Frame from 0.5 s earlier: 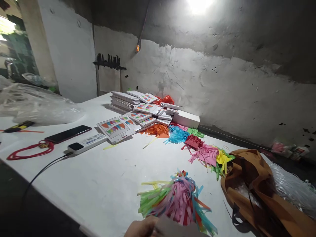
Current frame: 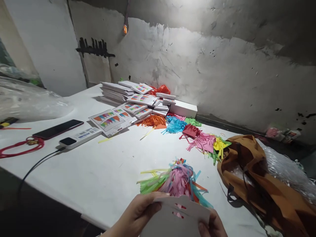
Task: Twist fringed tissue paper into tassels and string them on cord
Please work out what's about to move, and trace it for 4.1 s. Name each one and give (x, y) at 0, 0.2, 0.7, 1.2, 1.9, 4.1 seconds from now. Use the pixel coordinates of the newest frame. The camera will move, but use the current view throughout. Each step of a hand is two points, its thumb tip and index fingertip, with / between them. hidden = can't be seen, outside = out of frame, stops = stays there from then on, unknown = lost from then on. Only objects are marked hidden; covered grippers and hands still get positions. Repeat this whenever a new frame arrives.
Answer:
flat white cardboard package with hang slot: (175, 223) (174, 232) (174, 236) outside outside outside
left hand: (161, 205)/(171, 201) (159, 212)/(169, 221) (166, 223)/(175, 219) (175, 211)/(175, 210) (176, 210)/(175, 209) (180, 214)/(178, 206)

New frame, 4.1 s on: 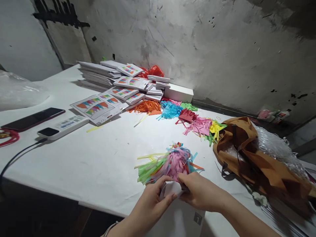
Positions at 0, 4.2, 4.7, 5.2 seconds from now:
flat white cardboard package with hang slot: (177, 219) hidden hidden (134, 200)
tan sheet of clear round stickers: hidden hidden outside (199, 154)

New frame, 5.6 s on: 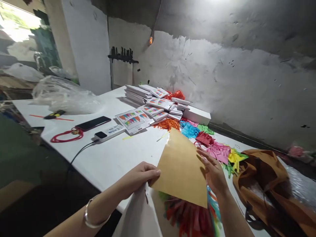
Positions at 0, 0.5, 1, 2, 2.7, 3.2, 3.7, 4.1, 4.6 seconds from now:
flat white cardboard package with hang slot: (138, 221) (143, 206) (143, 203) (145, 206) (161, 227) (167, 228) (170, 226) (170, 228) (154, 191)
tan sheet of clear round stickers: (182, 169) (168, 164) (166, 162) (169, 162) (171, 165) stops
left hand: (164, 172)/(152, 185) (164, 172)/(154, 184) (164, 175)/(156, 187) (162, 161)/(157, 177) (169, 189)/(166, 188) (176, 190)/(172, 191) (178, 191)/(173, 194) (179, 190)/(174, 192) (142, 151)/(140, 147)
right hand: (203, 158)/(199, 152) (167, 180)/(163, 177) (169, 178)/(164, 176) (187, 182)/(190, 175) (184, 202)/(183, 207) (183, 200)/(180, 202) (184, 194)/(182, 190) (175, 201)/(183, 180) (182, 219)/(188, 194)

